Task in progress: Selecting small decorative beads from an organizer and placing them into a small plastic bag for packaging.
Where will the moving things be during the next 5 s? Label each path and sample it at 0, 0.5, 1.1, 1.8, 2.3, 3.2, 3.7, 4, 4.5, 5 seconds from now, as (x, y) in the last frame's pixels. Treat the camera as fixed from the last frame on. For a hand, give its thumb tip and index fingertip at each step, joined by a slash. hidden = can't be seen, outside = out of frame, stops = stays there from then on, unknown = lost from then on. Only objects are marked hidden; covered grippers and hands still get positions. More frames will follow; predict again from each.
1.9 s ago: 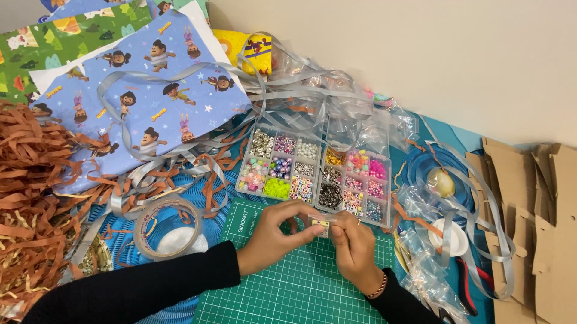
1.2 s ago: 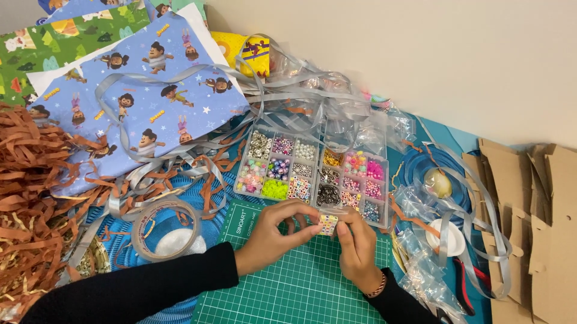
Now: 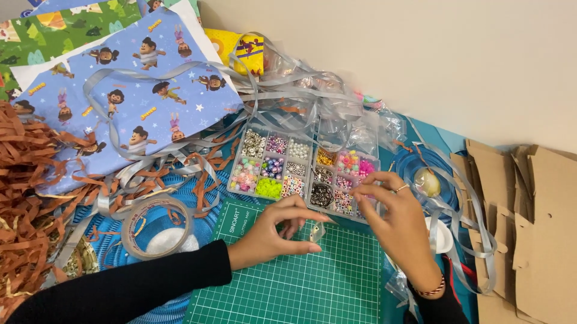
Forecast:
small zip bag of colorful letter beads: (316, 233) (316, 234) (316, 233) (318, 235) (318, 235) (316, 232) (317, 233) (317, 233) (315, 222) (314, 223)
left hand: (318, 247)/(326, 220) (319, 248)/(328, 219) (320, 248)/(327, 216) (319, 249)/(328, 219) (320, 249)/(329, 219) (319, 245)/(325, 218) (319, 245)/(324, 218) (319, 245)/(325, 217) (317, 233)/(322, 207) (316, 235)/(321, 207)
right hand: (360, 195)/(351, 193) (342, 203)/(343, 201) (328, 229)/(324, 226) (344, 211)/(344, 203) (340, 208)/(341, 204) (328, 228)/(326, 227) (329, 227)/(324, 224) (331, 229)/(326, 223) (311, 242)/(317, 240) (320, 238)/(322, 236)

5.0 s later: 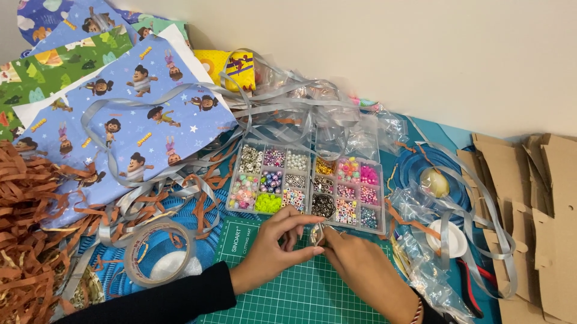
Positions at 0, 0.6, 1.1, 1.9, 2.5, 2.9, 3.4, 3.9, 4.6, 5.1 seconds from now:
left hand: (319, 248)/(323, 219) (321, 253)/(325, 224) (303, 228)/(324, 218) (309, 232)/(316, 220) (308, 232)/(317, 223) (310, 233)/(319, 220) (310, 235)/(319, 221) (312, 239)/(319, 221) (310, 236)/(307, 236) (306, 230)/(316, 222)
right hand: (324, 250)/(327, 248) (331, 243)/(323, 230) (331, 235)/(332, 225) (315, 238)/(306, 217) (317, 235)/(307, 219) (320, 232)/(308, 215) (318, 235)/(308, 221) (327, 224)/(310, 229) (306, 248)/(306, 247) (308, 241)/(300, 227)

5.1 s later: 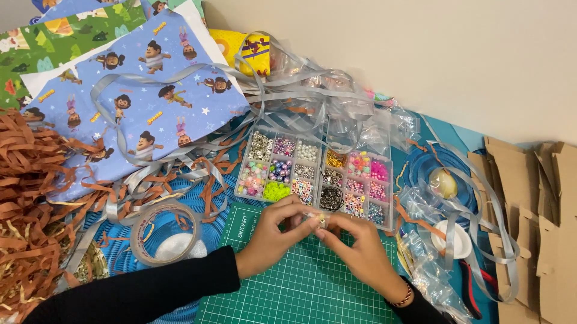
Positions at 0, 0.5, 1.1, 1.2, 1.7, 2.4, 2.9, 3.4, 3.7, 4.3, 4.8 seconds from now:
small zip bag of colorful letter beads: (319, 220) (324, 220) (329, 224) (330, 226) (331, 228) (318, 231) (325, 236) (315, 228) (323, 220) (324, 222) (319, 228)
left hand: (315, 220)/(324, 213) (314, 221)/(321, 220) (323, 231)/(326, 226) (323, 235)/(323, 234) (326, 240)/(324, 232) (326, 245)/(338, 231) (321, 231)/(325, 230) (313, 216)/(317, 220) (317, 220)/(320, 210) (318, 224)/(318, 221) (315, 218)/(315, 223)
right hand: (316, 231)/(308, 217) (321, 229)/(316, 224) (344, 219)/(343, 217) (345, 218)/(341, 214) (346, 223)/(346, 220) (334, 232)/(334, 228) (334, 230)/(348, 223) (320, 231)/(318, 230) (330, 226)/(321, 223) (331, 225)/(327, 217) (330, 228)/(329, 224)

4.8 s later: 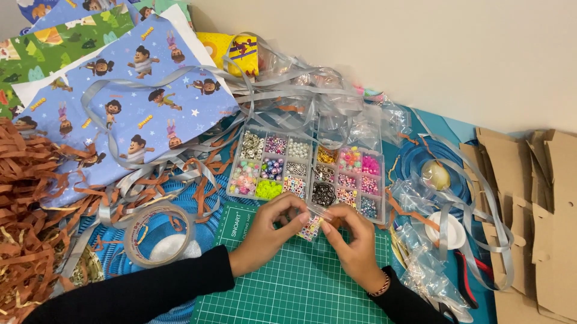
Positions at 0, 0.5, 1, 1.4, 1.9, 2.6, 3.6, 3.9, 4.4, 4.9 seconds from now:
small zip bag of colorful letter beads: (311, 224) (312, 220) (310, 217) (316, 210) (314, 225) (314, 261) (314, 237) (327, 209) (322, 217) (317, 217)
left hand: (307, 215)/(307, 219) (303, 212)/(299, 220) (302, 212)/(298, 218) (309, 218)/(309, 209) (309, 217)/(311, 221) (297, 207)/(305, 215) (292, 205)/(305, 212) (311, 224)/(311, 214) stops
right hand: (322, 223)/(321, 220) (330, 221)/(319, 224) (316, 225)/(316, 229) (329, 218)/(322, 224) (325, 222)/(320, 216) (333, 223)/(320, 223) (313, 249)/(313, 239) (321, 222)/(330, 219) (328, 220)/(323, 214) (324, 223)/(319, 214)

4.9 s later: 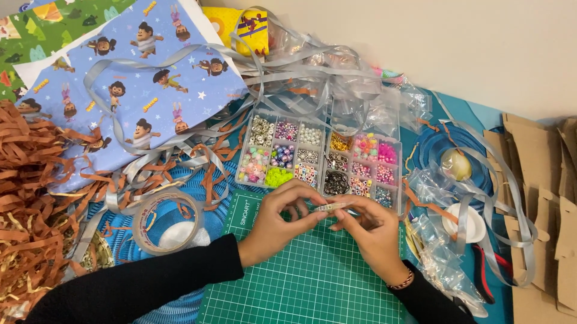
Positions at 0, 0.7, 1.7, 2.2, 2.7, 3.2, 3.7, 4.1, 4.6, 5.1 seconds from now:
small zip bag of colorful letter beads: (330, 207) (329, 207) (322, 206) (326, 200) (328, 207) (323, 219) (326, 220) (320, 220) (318, 221) (334, 212)
left hand: (323, 215)/(325, 205) (321, 213)/(324, 206) (326, 214)/(315, 214) (323, 211)/(315, 207) (319, 206)/(322, 204) (320, 212)/(314, 217) (322, 210)/(319, 215) (319, 209)/(304, 219) (315, 207)/(304, 217) (323, 212)/(324, 208)
right hand: (337, 213)/(332, 204) (334, 215)/(331, 201) (332, 213)/(329, 201) (333, 211)/(327, 202) (337, 212)/(334, 204) (335, 215)/(335, 211) (338, 211)/(335, 209) (331, 218)/(329, 215) (328, 226)/(322, 215) (330, 217)/(327, 211)

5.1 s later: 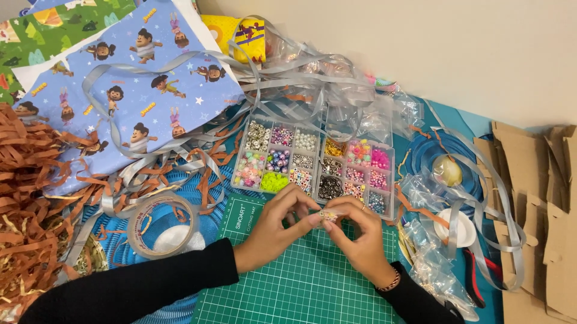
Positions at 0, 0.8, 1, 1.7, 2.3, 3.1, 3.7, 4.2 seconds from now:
small zip bag of colorful letter beads: (328, 216) (325, 225) (321, 228) (312, 237) (299, 260) stops
empty clear zip bag: hidden hidden hidden hidden hidden hidden (425, 193) (441, 190)
left hand: (318, 216)/(319, 213) (320, 219)/(316, 221) (321, 218)/(321, 220) (319, 221)/(313, 229) (293, 211)/(306, 211) (285, 165)/(287, 162) (176, 62)/(182, 66) (231, 110)/(233, 97)
right hand: (324, 221)/(321, 216) (337, 215)/(333, 214) (330, 217)/(328, 215) (322, 225)/(320, 225) (321, 252)/(313, 238) (370, 240)/(354, 226) (439, 202)/(436, 195) (450, 194)/(459, 193)

